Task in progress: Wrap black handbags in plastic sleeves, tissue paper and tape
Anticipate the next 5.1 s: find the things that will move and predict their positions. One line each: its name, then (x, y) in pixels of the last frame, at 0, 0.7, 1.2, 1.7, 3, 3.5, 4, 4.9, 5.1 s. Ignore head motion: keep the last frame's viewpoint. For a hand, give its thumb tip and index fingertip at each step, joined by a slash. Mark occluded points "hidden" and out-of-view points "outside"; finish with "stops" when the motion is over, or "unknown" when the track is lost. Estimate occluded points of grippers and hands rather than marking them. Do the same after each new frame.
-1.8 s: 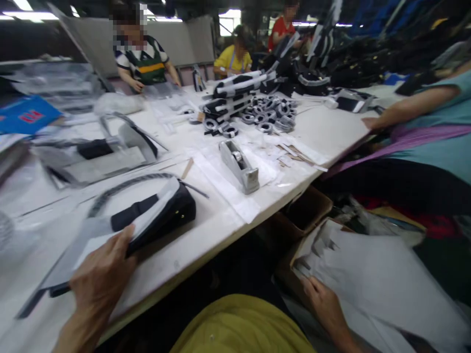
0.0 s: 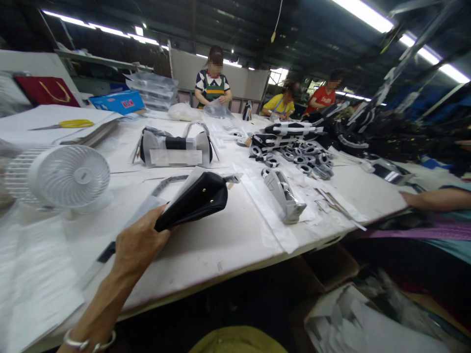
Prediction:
black handbag with white wrapping: (180, 203) (183, 205) (184, 204) (184, 200) (176, 195) (175, 193) (193, 217) (194, 220) (194, 221)
translucent tissue paper strip: hidden hidden hidden (264, 211) (220, 258) (217, 242) (216, 265) (220, 263) (220, 264)
left hand: (170, 222)/(166, 205) (172, 220)/(165, 206) (173, 219)/(164, 207) (172, 219)/(164, 207) (164, 218)/(159, 207) (162, 218)/(156, 207) (177, 236)/(191, 217) (192, 239)/(211, 220) (195, 240)/(211, 221)

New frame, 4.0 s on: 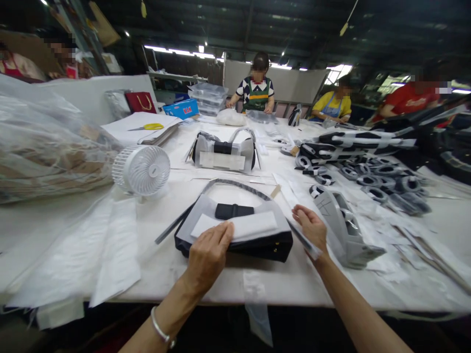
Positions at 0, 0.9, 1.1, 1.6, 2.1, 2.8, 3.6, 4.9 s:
translucent tissue paper strip: (255, 289) (254, 282) (253, 282) (253, 280) (249, 283) (251, 285) (252, 278) (260, 260)
left hand: (218, 241)/(232, 226) (231, 248)/(253, 234) (233, 250)/(252, 235) (233, 250)/(251, 235) (231, 250)/(251, 235) (238, 259)/(241, 242) (257, 249)/(266, 244) (263, 273)/(262, 257)
right hand: (298, 209)/(295, 207) (243, 199)/(249, 200) (245, 199)/(251, 200) (240, 196)/(246, 196) (253, 193)/(255, 184) (257, 256)/(250, 243) (277, 292)/(269, 279) (273, 290)/(263, 287)

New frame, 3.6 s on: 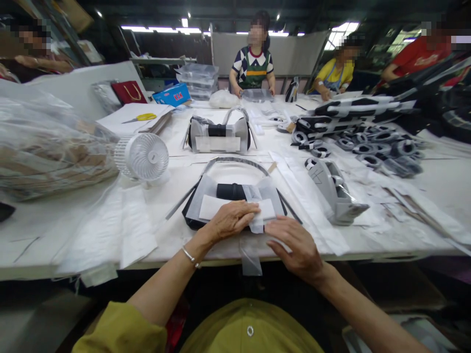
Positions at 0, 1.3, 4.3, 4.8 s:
black handbag with white wrapping: (234, 204) (235, 205) (233, 222) (233, 222)
translucent tissue paper strip: (252, 240) (259, 227) hidden (258, 237)
long white foam strip: hidden hidden (256, 138) (279, 132)
left hand: (252, 214)/(260, 210) (258, 233)/(257, 221) unknown
right hand: (269, 244)/(262, 235) (266, 242)/(257, 241) (251, 135)/(253, 135) (290, 138)/(288, 134)

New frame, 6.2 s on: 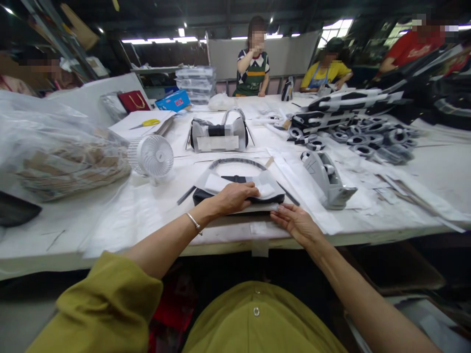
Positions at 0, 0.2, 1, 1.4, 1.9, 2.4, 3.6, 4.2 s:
translucent tissue paper strip: (260, 232) (260, 232) (260, 232) (260, 232) (263, 237) (269, 246) (266, 208) (267, 202)
long white foam strip: (243, 215) (245, 216) (223, 215) (227, 215) stops
left hand: (247, 201)/(259, 199) (248, 201)/(258, 199) (257, 210)/(259, 204) (255, 210)/(259, 205) (252, 210)/(259, 204) (251, 210)/(258, 205) (253, 212)/(250, 192) (256, 206)/(253, 207)
right hand: (277, 207)/(283, 207) (277, 209)/(284, 207) (265, 212)/(262, 198) (263, 207)/(259, 202) (271, 241)/(258, 234) (267, 237)/(254, 234) (257, 197)/(256, 201) (267, 213)/(265, 222)

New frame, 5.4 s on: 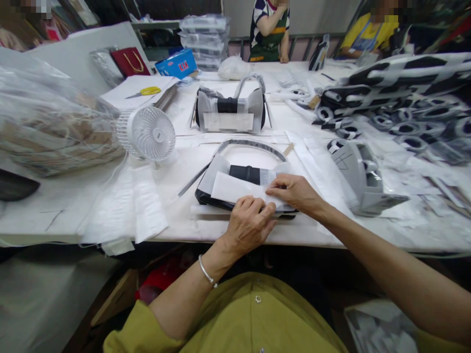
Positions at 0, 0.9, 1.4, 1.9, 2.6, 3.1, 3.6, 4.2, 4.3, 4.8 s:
translucent tissue paper strip: (271, 190) (275, 193) (271, 192) (277, 196) (287, 197) (289, 199) (286, 198) (269, 197) (264, 195) (262, 192)
piece of clear tape: hidden hidden hidden hidden (383, 181) (405, 182) (353, 186) (286, 191) (272, 186) (259, 177)
left hand: (273, 221)/(274, 208) (272, 221)/(276, 207) (268, 221)/(276, 206) (264, 218)/(276, 206) stops
right hand: (267, 191)/(270, 194) (272, 184)/(272, 182) (276, 174)/(270, 172) (316, 173)/(305, 170) (385, 179)/(385, 188) (414, 182)/(418, 182) unknown

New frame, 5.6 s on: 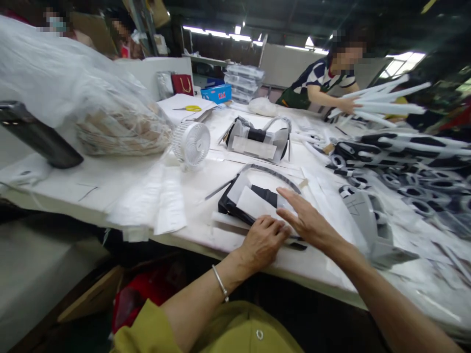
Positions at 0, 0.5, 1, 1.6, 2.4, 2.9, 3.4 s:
black handbag with white wrapping: (261, 206) (267, 209) (269, 215) stops
translucent tissue paper strip: (286, 214) (295, 218) stops
left hand: (282, 240)/(290, 232) (241, 212)/(246, 197) (245, 228)/(243, 211) (243, 227)/(242, 221) (243, 229)/(244, 226) (241, 239)/(248, 226) (237, 237)/(250, 222)
right hand: (277, 210)/(275, 192) (268, 238)/(270, 210) (261, 227)/(260, 207) (250, 226)/(252, 209) (245, 236)/(251, 212) stops

